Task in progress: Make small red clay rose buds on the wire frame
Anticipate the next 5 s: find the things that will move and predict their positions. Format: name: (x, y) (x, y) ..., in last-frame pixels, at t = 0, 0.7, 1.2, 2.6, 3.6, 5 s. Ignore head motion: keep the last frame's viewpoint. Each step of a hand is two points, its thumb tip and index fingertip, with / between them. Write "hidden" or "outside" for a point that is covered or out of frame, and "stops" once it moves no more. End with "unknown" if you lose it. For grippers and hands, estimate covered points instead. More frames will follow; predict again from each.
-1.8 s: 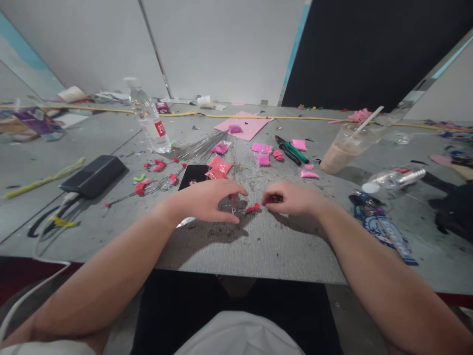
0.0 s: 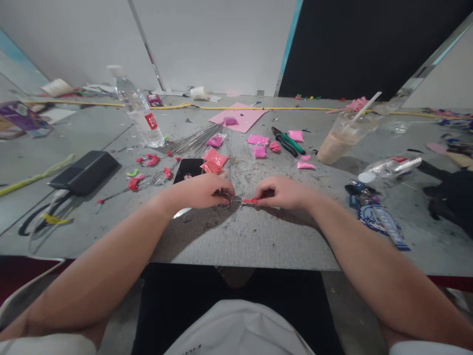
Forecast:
bag of red clay: (211, 168) (211, 168) (208, 168) hidden (203, 163) (194, 151)
small bag of light pink clay: (305, 166) (305, 166) hidden (288, 172) (283, 170) hidden
left hand: (228, 202)/(233, 200) (236, 196)/(240, 196) (218, 172)/(215, 168) unknown
right hand: (256, 206)/(259, 207) (259, 194)/(258, 195) (286, 157)/(288, 166) (285, 173)/(296, 177) (281, 167)/(283, 160) (220, 162)/(223, 159)

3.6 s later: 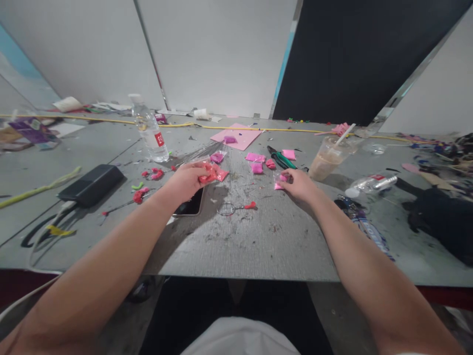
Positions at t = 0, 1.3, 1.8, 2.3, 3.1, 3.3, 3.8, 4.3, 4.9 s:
bag of red clay: (218, 174) (214, 174) (214, 174) (218, 177) (220, 173) (222, 173) (226, 174) (226, 178) (225, 180)
bag of red clay: (207, 177) (200, 168) (199, 166) (200, 168) (205, 170) (207, 171) (212, 171) (212, 174) (213, 176)
small bag of light pink clay: (279, 185) hidden (282, 184) (282, 184) (279, 186) (278, 186) (243, 180) (241, 185) (240, 186)
bag of bright pink clay: (257, 168) (257, 168) (257, 168) (257, 168) (257, 168) (257, 168) (248, 169) (246, 175) (253, 177)
left hand: (210, 162)/(213, 162) (214, 167)/(212, 169) (211, 177)/(209, 169) (211, 176)/(209, 170) (220, 176)/(216, 168) (222, 178)/(217, 169) (226, 180)/(222, 171) (223, 183)/(217, 171) (224, 182)/(209, 162)
right hand: (277, 182)/(279, 176) (221, 177)/(224, 174) (214, 178)/(217, 174) (215, 176)/(218, 172) (236, 166)/(237, 167) (269, 170)/(272, 169) (246, 175)/(245, 169) (246, 175)/(247, 170) (252, 178)/(252, 175)

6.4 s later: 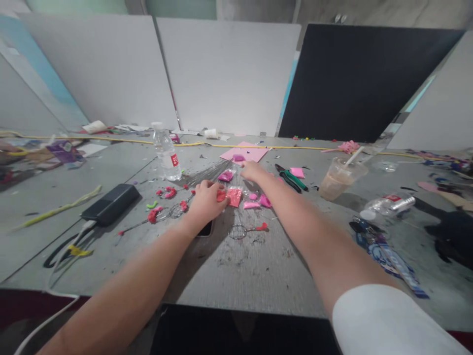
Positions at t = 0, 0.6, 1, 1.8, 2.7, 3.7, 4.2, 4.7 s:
bag of red clay: (234, 197) (234, 197) (234, 197) (234, 197) (233, 195) (250, 193) (253, 199) (247, 197)
bag of purple clay: (239, 158) (238, 157) (247, 161) (272, 173) hidden (290, 206) stops
left hand: (227, 199)/(223, 190) (227, 200)/(224, 193) (227, 199)/(224, 193) (226, 194)/(222, 187) (239, 213)/(240, 212) (255, 204)/(250, 207) (252, 206)/(249, 214) (251, 208)/(247, 212)

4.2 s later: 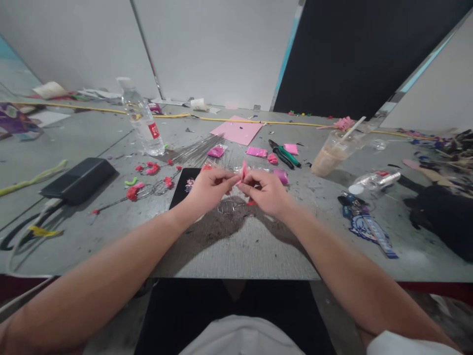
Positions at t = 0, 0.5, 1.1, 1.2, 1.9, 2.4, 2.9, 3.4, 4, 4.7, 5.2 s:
bag of red clay: (243, 173) (236, 169) (238, 174) (237, 174) (234, 175) (232, 180) (240, 183) (238, 184) (237, 182) stops
left hand: (242, 180)/(239, 189) (241, 182)/(237, 187) (239, 182)/(232, 189) (239, 181)/(231, 183) (237, 182)/(238, 163) (238, 186)/(238, 179) (241, 184)/(241, 179) (240, 181)/(239, 178) (238, 178)/(238, 173) stops
right hand: (238, 185)/(247, 192) (240, 185)/(244, 194) (248, 180)/(251, 184) (247, 180)/(244, 182) (242, 177)/(245, 174) (239, 190)/(240, 188) (249, 188)/(251, 190) (245, 192)/(251, 197) (246, 185)/(246, 188) (256, 169)/(263, 173) (243, 175)/(250, 176)

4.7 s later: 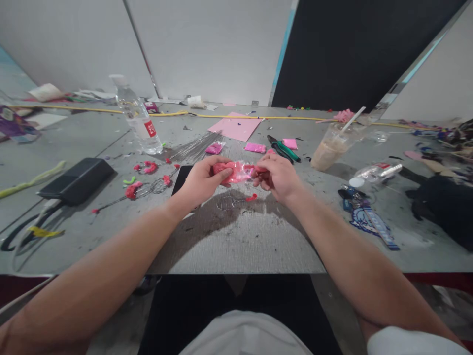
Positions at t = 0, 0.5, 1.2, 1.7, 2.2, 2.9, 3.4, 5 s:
bag of red clay: (234, 173) (233, 175) (230, 177) (229, 180) (230, 183) (231, 183) (228, 181) (227, 178)
right hand: (254, 164)/(261, 167) (240, 170)/(248, 171) (242, 175)/(238, 170) (238, 181)/(235, 174) (236, 185)/(234, 178) (236, 188)/(234, 184) (234, 187)/(233, 182) (235, 185)/(237, 186)

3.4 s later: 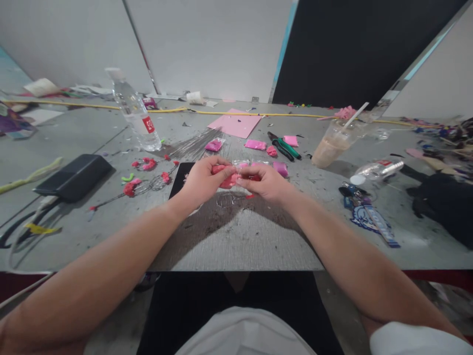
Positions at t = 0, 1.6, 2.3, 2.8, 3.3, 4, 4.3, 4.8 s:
bag of red clay: (228, 177) (227, 175) (224, 171) (222, 167) (225, 166) (230, 170) stops
left hand: (234, 169)/(232, 170) (229, 165)/(228, 170) (227, 162)/(225, 166) (223, 176)/(225, 161) (229, 175)/(226, 162) (235, 176)/(233, 167) stops
right hand: (234, 184)/(234, 179) (235, 182)/(237, 182) (252, 163)/(250, 167) (259, 154)/(262, 154) (246, 168)/(248, 168) (238, 185)/(243, 178) (237, 185)/(249, 177) (240, 181)/(243, 174)

